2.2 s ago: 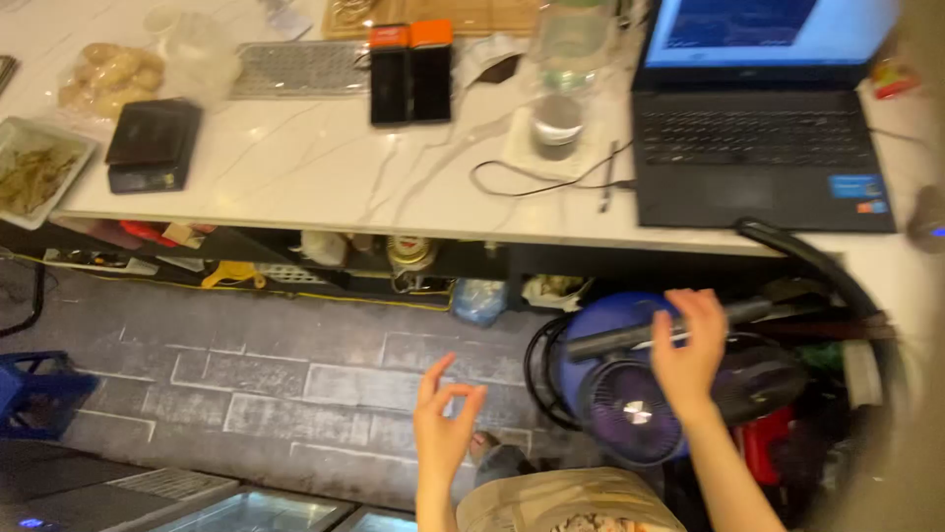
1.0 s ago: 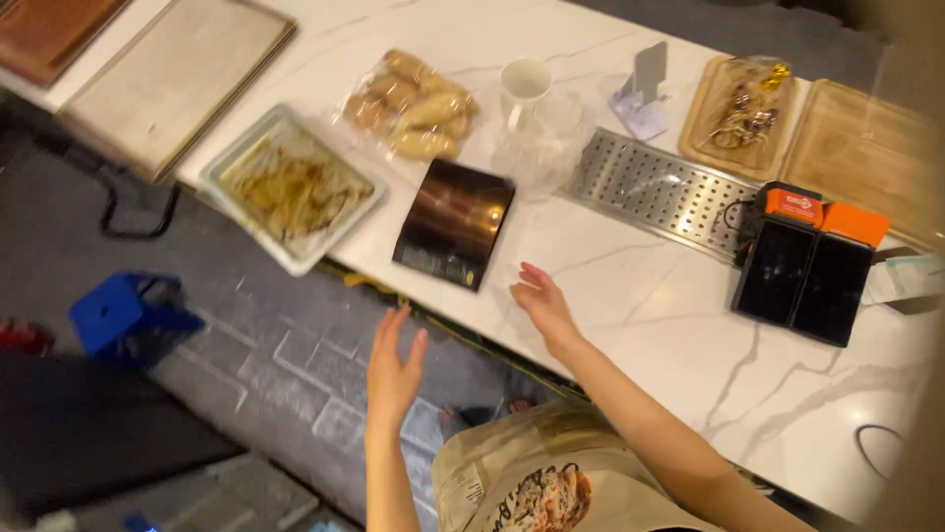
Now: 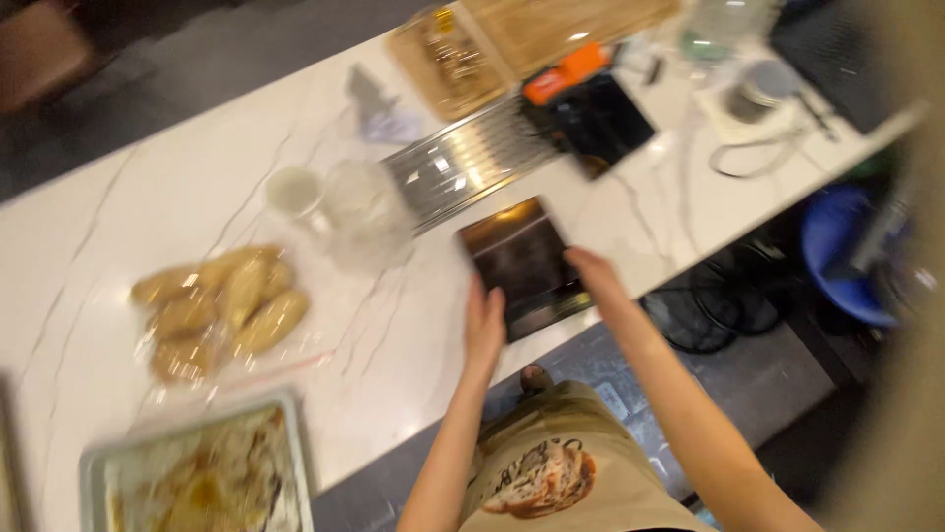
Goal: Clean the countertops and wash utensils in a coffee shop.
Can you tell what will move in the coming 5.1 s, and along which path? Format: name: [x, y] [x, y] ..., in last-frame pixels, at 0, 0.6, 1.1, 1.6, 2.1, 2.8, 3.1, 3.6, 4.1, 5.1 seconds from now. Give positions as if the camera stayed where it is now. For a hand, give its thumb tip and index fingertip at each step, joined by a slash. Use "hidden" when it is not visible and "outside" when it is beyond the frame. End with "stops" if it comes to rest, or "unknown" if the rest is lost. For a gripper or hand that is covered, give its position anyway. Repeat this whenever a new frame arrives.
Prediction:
black digital kitchen scale: [524, 267] [539, 292] [539, 292] hidden hidden hidden hidden hidden hidden hidden
greasy grey-green tray: [199, 480] [199, 480] [199, 480] [244, 522] outside [217, 484] [226, 458] stops
left hand: [496, 291]/[473, 274] [362, 528]/[363, 514] [323, 520]/[341, 505] [336, 531]/[335, 514] outside outside outside outside outside outside
right hand: [570, 253]/[563, 249] [441, 358]/[430, 337] [424, 380]/[411, 360] [375, 424]/[360, 408] [253, 464]/[233, 454] [233, 423]/[243, 405] outside outside/[149, 525] outside outside

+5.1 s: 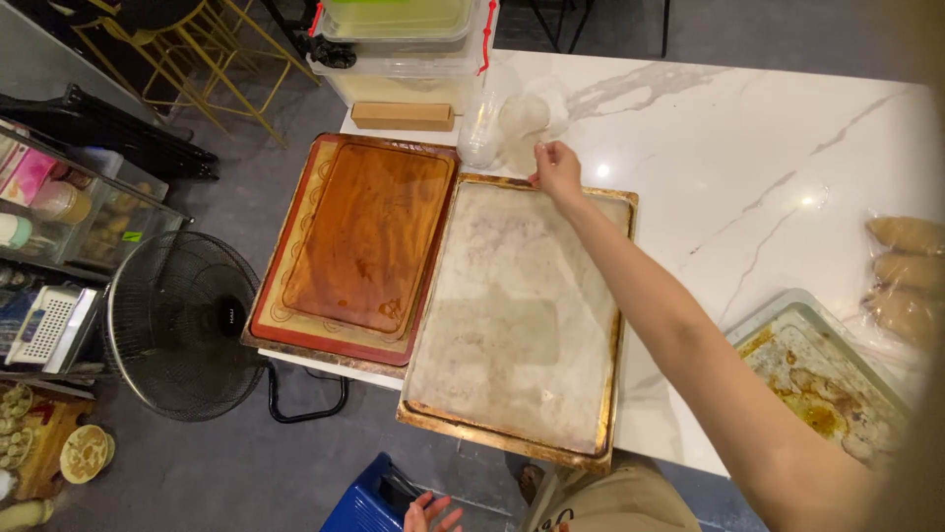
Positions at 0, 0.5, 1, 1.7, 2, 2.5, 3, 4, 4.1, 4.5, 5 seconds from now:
greasy grey-green tray: [809, 390] [809, 390] [809, 390] [809, 390] [809, 390] [809, 390] [809, 390] [781, 357] [798, 357] outside outside
clear measuring cup with spoon: [524, 127] [823, 278] [854, 345] [854, 345] [854, 345] [854, 345] [854, 345] [854, 345] [854, 345] [854, 345] hidden
clear plastic container: [478, 140] [478, 140] [478, 140] [478, 140] [476, 121] [473, 115] [516, 64] [516, 64] [516, 64] [516, 64] hidden
small translucent white cup: [552, 109] [552, 109] [552, 109] [552, 109] [520, 49] [467, 71] [517, 26] [517, 26] [517, 26] [517, 26] hidden
left hand: [410, 493]/[429, 484] [507, 418]/[514, 410] [508, 316]/[516, 308] [482, 166]/[425, 116] [489, 161]/[443, 110] [506, 140]/[439, 93] [484, 229]/[450, 174] [592, 492]/[585, 440] [595, 499]/[586, 446] outside/[643, 520] [632, 528]/[613, 504]
right hand: [536, 145]/[537, 155] [813, 319]/[798, 330] [813, 413]/[846, 411] [503, 160]/[515, 85] [513, 69]/[528, 24] [465, 117]/[458, 57] [458, 102]/[480, 14] [759, 426]/[783, 420] [735, 411]/[754, 402] [669, 458]/[657, 438] outside

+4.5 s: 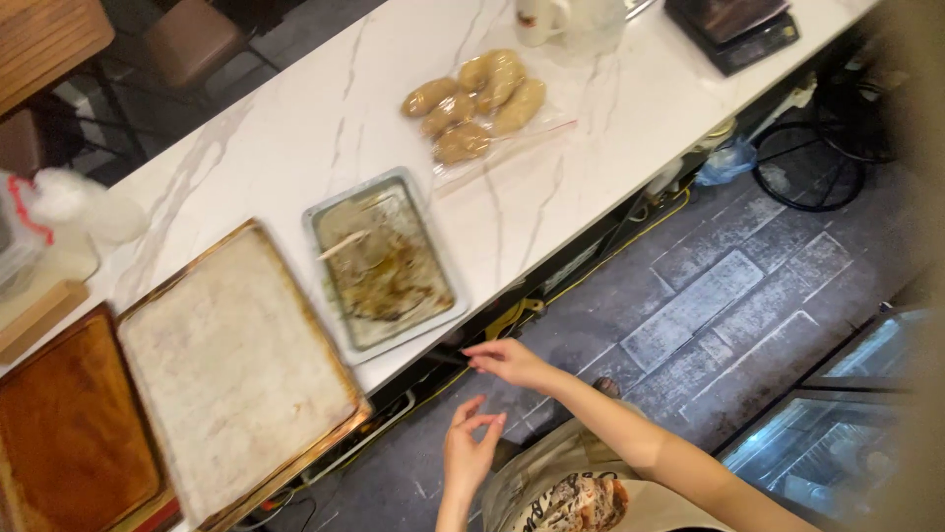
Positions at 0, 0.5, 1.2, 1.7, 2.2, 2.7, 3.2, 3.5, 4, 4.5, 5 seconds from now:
left hand: [500, 421]/[496, 416] [518, 419]/[503, 415] [898, 498]/[885, 483] outside outside outside outside outside outside outside outside
right hand: [475, 362]/[464, 356] [619, 485]/[623, 491] outside outside outside outside outside outside outside outside outside

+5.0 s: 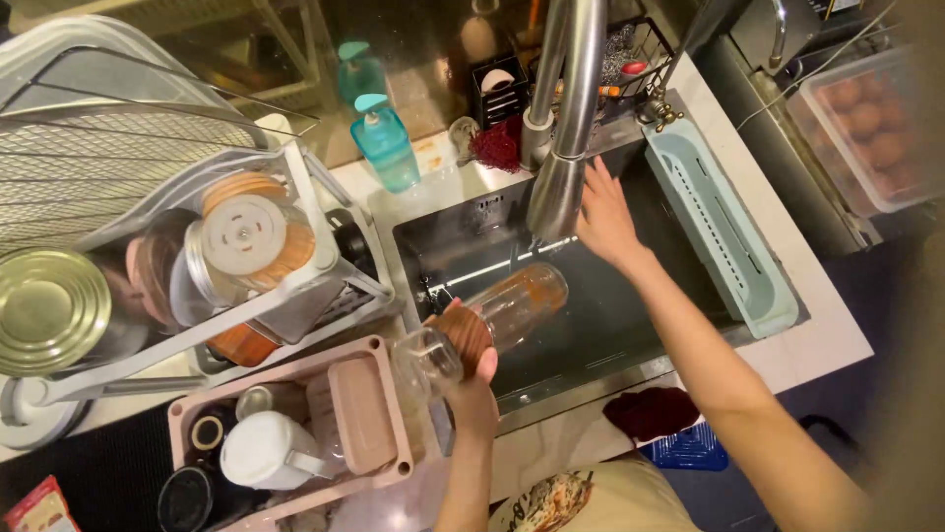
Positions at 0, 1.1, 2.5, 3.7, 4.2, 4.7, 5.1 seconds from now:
glass bottle with wood-grain band: [484, 325] [553, 298] [566, 287] [552, 280] [566, 251] [550, 244] [545, 253]
left hand: [497, 349]/[436, 314] [573, 309]/[524, 257] [543, 215]/[547, 217] [550, 243]/[546, 223] [549, 214]/[551, 201] [558, 230]/[545, 210] [553, 228]/[540, 208]
right hand: [567, 206]/[563, 179] [564, 233]/[537, 241] [560, 238]/[553, 224] [547, 208]/[525, 223] [591, 231]/[553, 228] [577, 228]/[539, 226] [569, 238]/[531, 235]

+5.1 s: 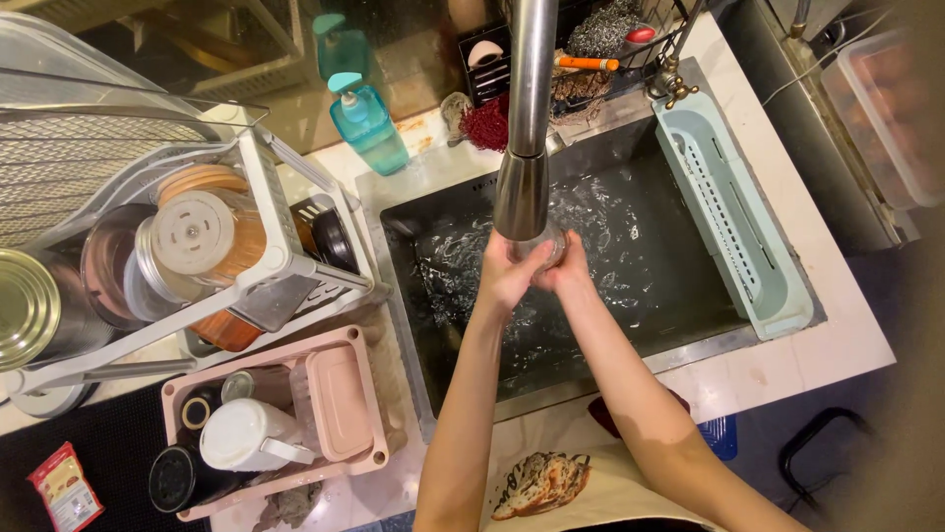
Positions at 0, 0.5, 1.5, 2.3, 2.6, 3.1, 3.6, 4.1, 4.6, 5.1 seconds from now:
glass bottle with wood-grain band: [540, 245] [536, 248] [573, 240] [568, 221] [568, 216] [559, 239] [537, 249] [494, 230] [514, 245] [502, 248]
left hand: [541, 238]/[531, 212] [542, 240]/[520, 213] [563, 266]/[572, 250] [472, 252]/[480, 225] [485, 264]/[459, 235] [560, 210]/[547, 204] [524, 218]/[527, 205] [454, 200]/[473, 188] [510, 205]/[509, 200] [515, 280]/[482, 231]
right hand: [570, 229]/[529, 222] [572, 232]/[537, 224] [598, 212]/[549, 221] [615, 215]/[554, 199] [599, 221]/[580, 207] [563, 248]/[564, 212] [511, 281]/[539, 219] [490, 269]/[500, 210] [498, 280]/[507, 221] [501, 250]/[498, 220]

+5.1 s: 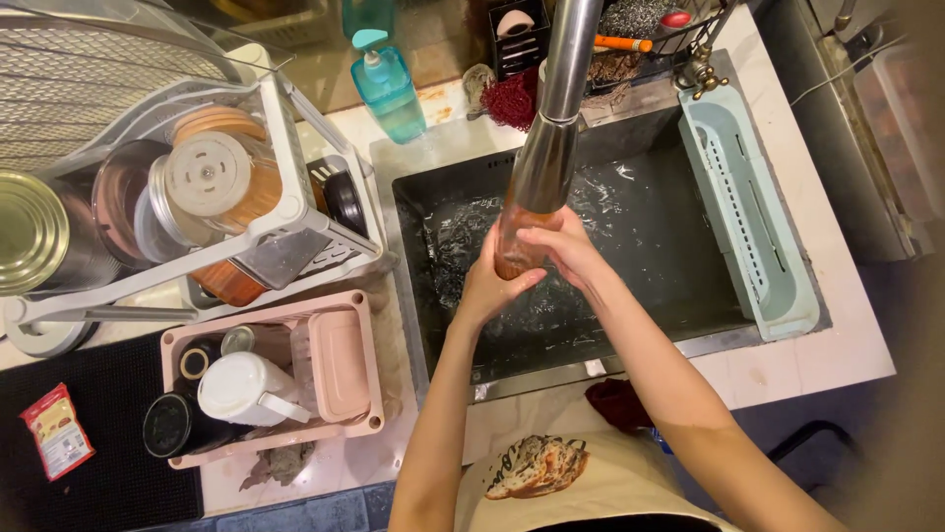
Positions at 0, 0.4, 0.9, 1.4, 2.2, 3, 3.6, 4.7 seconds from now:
glass bottle with wood-grain band: [524, 233] [577, 168] [531, 242] [471, 293] [554, 276] [585, 459] outside outside
left hand: [536, 266]/[504, 215] [561, 225]/[536, 200] [536, 274]/[514, 207] [493, 329]/[449, 276] [467, 355]/[416, 293] outside outside [11, 516]/outside
right hand: [524, 235]/[522, 205] [568, 168]/[574, 154] [527, 221]/[540, 197] [572, 97]/[542, 98] [564, 282]/[571, 242] [571, 444]/[584, 447] outside [136, 531]/[139, 488]

